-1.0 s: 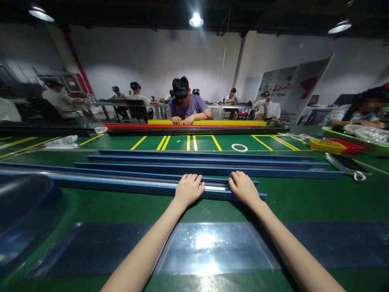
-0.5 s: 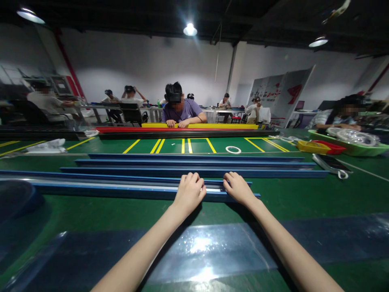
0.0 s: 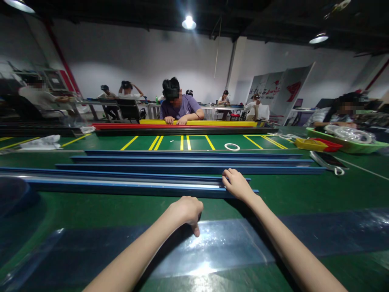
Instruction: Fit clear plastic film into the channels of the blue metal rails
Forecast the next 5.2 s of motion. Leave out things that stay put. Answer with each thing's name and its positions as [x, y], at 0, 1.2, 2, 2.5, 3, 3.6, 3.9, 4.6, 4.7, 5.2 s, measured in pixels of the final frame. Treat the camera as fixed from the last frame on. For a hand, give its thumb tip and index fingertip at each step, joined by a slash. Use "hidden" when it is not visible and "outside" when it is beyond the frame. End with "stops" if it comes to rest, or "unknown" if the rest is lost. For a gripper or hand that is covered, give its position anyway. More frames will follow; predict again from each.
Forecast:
clear plastic film sheet: [204, 245] [199, 243] [196, 193] [185, 180] [185, 180] stops
left hand: [199, 239]/[197, 222] [197, 222]/[195, 215] [164, 185]/[164, 188] [147, 169]/[146, 170] [143, 169]/[142, 168] [164, 167]/[164, 167] [199, 184]/[200, 175] [171, 181]/[173, 172] [167, 181]/[169, 172] [201, 188]/[200, 176]
right hand: [224, 176]/[224, 179] [227, 224]/[222, 213] [243, 174]/[248, 176] [227, 173]/[226, 168] [217, 180]/[220, 178] [206, 183]/[208, 176] [207, 183]/[208, 175] [220, 179]/[222, 178] [218, 181]/[222, 180] [210, 182]/[215, 181]

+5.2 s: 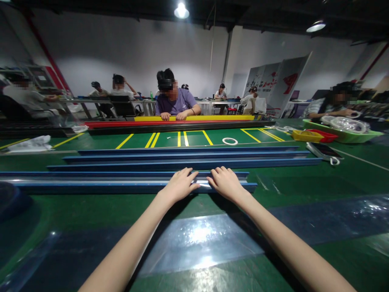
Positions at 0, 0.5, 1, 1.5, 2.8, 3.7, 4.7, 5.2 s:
left hand: [199, 184]/[197, 172] [179, 185]/[182, 173] [186, 179]/[186, 170] [183, 185]/[186, 173] [170, 184]/[178, 173] [172, 182]/[178, 174] [171, 182]/[175, 173] [186, 185]/[188, 172]
right hand: [208, 178]/[213, 177] [213, 175]/[216, 173] [209, 177]/[214, 176] [211, 176]/[214, 173] [213, 183]/[216, 174] [211, 182]/[214, 175] [208, 184]/[211, 175] [202, 183]/[205, 175]

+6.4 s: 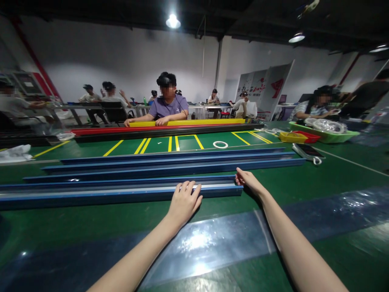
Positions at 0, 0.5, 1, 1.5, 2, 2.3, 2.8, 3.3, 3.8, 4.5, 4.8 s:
clear plastic film sheet: [170, 187] [169, 187] [167, 188] [166, 187] [164, 188] [163, 188] [163, 187] [161, 188] stops
right hand: [236, 168]/[237, 178] [233, 171]/[236, 179] [233, 175]/[239, 180] [235, 169]/[234, 178] [232, 176]/[238, 186] [232, 180]/[239, 186] [233, 179]/[239, 185] [232, 181]/[236, 185] [231, 183]/[237, 187] [232, 183]/[236, 188] [231, 183]/[234, 186]

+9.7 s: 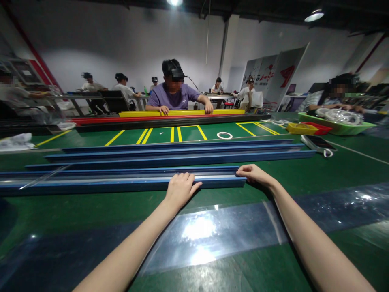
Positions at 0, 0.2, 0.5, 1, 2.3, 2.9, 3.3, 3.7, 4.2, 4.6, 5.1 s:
left hand: [201, 183]/[192, 183] [200, 183]/[190, 183] [200, 183]/[188, 183] [196, 183]/[186, 180] [185, 184]/[176, 183] stops

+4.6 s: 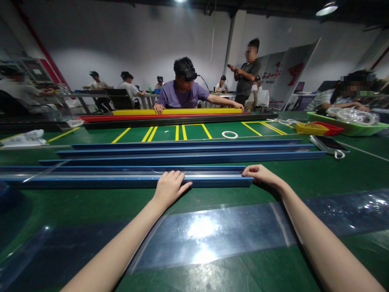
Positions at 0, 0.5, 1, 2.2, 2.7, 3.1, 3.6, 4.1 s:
clear plastic film sheet: [161, 173] [161, 173] [161, 173] [158, 173] [159, 171] [172, 173] stops
long blue metal rail: [129, 177] [129, 177] [129, 177] [130, 176] [133, 175] [143, 176] stops
left hand: [191, 182]/[182, 181] [191, 182]/[182, 182] [191, 183]/[182, 182] [192, 183]/[185, 179] [191, 182]/[185, 174] [190, 180]/[182, 177] [191, 181]/[180, 181] [191, 181]/[180, 181]
right hand: [243, 174]/[244, 177] [243, 174]/[244, 177] [242, 174]/[245, 177] [198, 163]/[199, 169] [201, 165]/[204, 172] [222, 164]/[223, 171] [223, 164]/[223, 168] [219, 169]/[224, 167]

